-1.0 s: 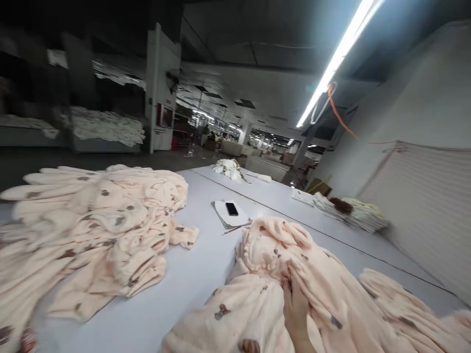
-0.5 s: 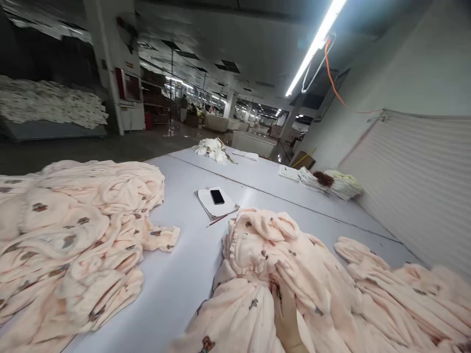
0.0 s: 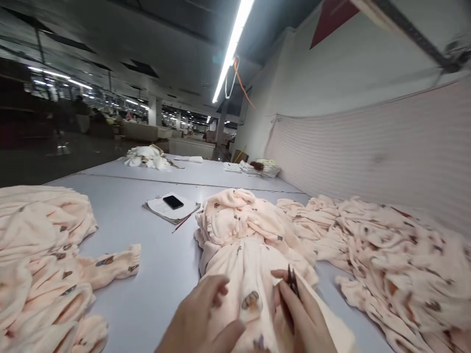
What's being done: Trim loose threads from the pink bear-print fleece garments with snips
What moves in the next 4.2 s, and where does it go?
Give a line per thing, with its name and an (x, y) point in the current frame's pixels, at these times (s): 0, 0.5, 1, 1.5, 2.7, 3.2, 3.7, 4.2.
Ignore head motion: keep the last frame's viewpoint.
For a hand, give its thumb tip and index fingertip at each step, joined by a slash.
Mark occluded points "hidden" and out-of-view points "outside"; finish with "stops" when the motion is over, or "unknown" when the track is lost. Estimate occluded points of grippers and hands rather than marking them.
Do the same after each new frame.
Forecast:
black thread snips: (293, 282) (266, 307) (272, 278) (285, 298) (266, 329) (343, 319) (231, 307) (251, 313)
pink bear-print fleece garment: (252, 296) (252, 293) (260, 281) (263, 285) (249, 300) (247, 297) (241, 294) (240, 293)
left hand: (232, 323)/(226, 291) (236, 296)/(236, 283) (251, 273)/(254, 284) (266, 281)/(270, 294) (205, 222)/(208, 222) (208, 255)/(203, 254) (191, 229)/(189, 230) (198, 243)/(197, 246)
right hand: (283, 279)/(276, 272) (249, 309)/(251, 297) (269, 276)/(273, 284) (274, 295)/(268, 284) (243, 347)/(252, 305) (332, 314)/(326, 307) (235, 303)/(233, 303) (241, 304)/(241, 307)

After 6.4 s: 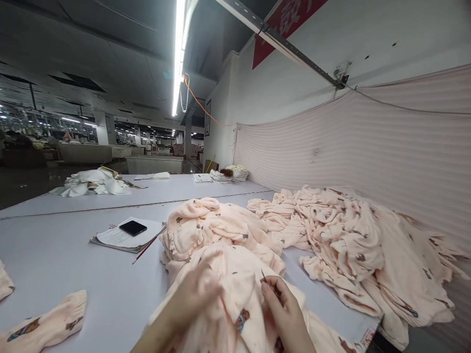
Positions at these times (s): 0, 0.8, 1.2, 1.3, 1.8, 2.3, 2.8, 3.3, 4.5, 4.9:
black thread snips: (266, 280) (274, 296) (268, 295) (272, 298) (277, 303) (268, 315) (278, 310) (282, 295) (282, 301) (278, 331)
pink bear-print fleece garment: (234, 299) (245, 303) (243, 298) (243, 298) (244, 303) (241, 297) (245, 294) (245, 296) (245, 301) (245, 303)
left hand: (220, 281)/(221, 258) (256, 296)/(255, 294) (249, 299)/(250, 297) (249, 301)/(250, 298) (253, 288)/(242, 291) (256, 287)/(245, 287) (256, 315)/(253, 305) (261, 315)/(255, 306) (253, 308)/(252, 307) (230, 316)/(237, 332)
right hand: (264, 281)/(262, 289) (267, 293)/(266, 293) (277, 300)/(268, 294) (274, 301)/(265, 292) (270, 300)/(269, 294) (268, 313)/(261, 299) (273, 312)/(269, 295) (271, 301)/(268, 300) (270, 307)/(271, 311) (272, 339)/(265, 326)

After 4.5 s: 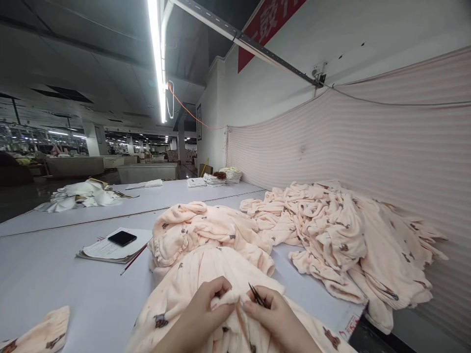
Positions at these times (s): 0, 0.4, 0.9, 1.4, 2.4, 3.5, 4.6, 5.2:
black thread snips: (257, 296) (254, 325) (247, 316) (289, 300) (267, 305) (268, 296) (272, 318) (307, 303)
pink bear-print fleece garment: (221, 299) (222, 302) (225, 298) (234, 304) (230, 305) (221, 298) (224, 309) (226, 309)
left hand: (229, 305)/(227, 305) (207, 316)/(211, 331) (210, 314)/(213, 331) (200, 277)/(200, 280) (250, 308)/(249, 302) (247, 309)/(244, 305) (229, 301)/(218, 314) (251, 327)/(264, 323)
right hand: (244, 303)/(247, 306) (247, 334)/(241, 322) (244, 320)/(237, 308) (280, 293)/(279, 294) (258, 304)/(259, 299) (258, 304)/(252, 304) (265, 312)/(257, 307) (295, 296)/(289, 303)

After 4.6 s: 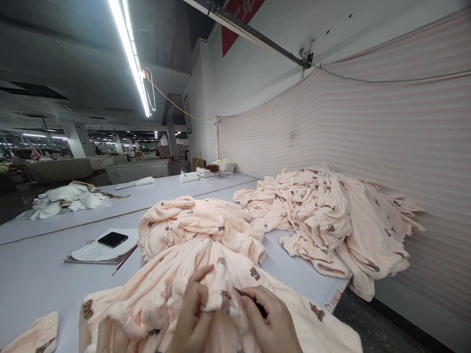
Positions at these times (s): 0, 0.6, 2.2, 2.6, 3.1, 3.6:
black thread snips: (254, 302) (290, 284) (250, 336) (255, 303) (249, 321) (248, 314)
pink bear-print fleece garment: (206, 299) (211, 298) (191, 321) stops
left hand: (210, 291)/(201, 304) (237, 312)/(249, 306) (211, 348)/(219, 341) (217, 319)/(223, 327) (216, 317)/(223, 313) (217, 318)/(226, 314)
right hand: (247, 298)/(240, 294) (277, 280)/(274, 285) (249, 347)/(241, 322) (250, 306)/(252, 311) (245, 325)/(238, 312) (245, 317)/(239, 305)

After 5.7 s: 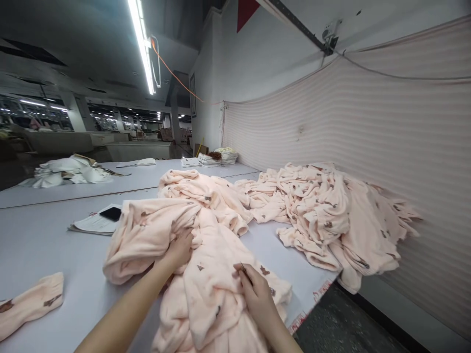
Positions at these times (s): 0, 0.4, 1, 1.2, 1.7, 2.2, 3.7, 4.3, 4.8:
black thread snips: (244, 272) (223, 285) (222, 305) (218, 302) (222, 292) (211, 294) (216, 255) (207, 276) (209, 271)
pink bear-print fleece garment: (202, 275) (202, 265) (197, 263) (198, 264) (197, 262) (194, 259) (184, 258) stops
left hand: (196, 239)/(197, 235) (202, 309)/(206, 304) (180, 320)/(185, 334) (179, 320)/(184, 336) (183, 311)/(185, 317) (184, 276)/(190, 280) (165, 293)/(170, 281) (176, 302)/(173, 273) (175, 267)/(192, 264)
right hand: (240, 270)/(233, 268) (225, 291)/(215, 277) (215, 310)/(210, 296) (212, 307)/(206, 302) (210, 306)/(210, 289) (211, 293)/(207, 285) (206, 256)/(208, 260) (200, 285)/(201, 267) (209, 275)/(206, 275)

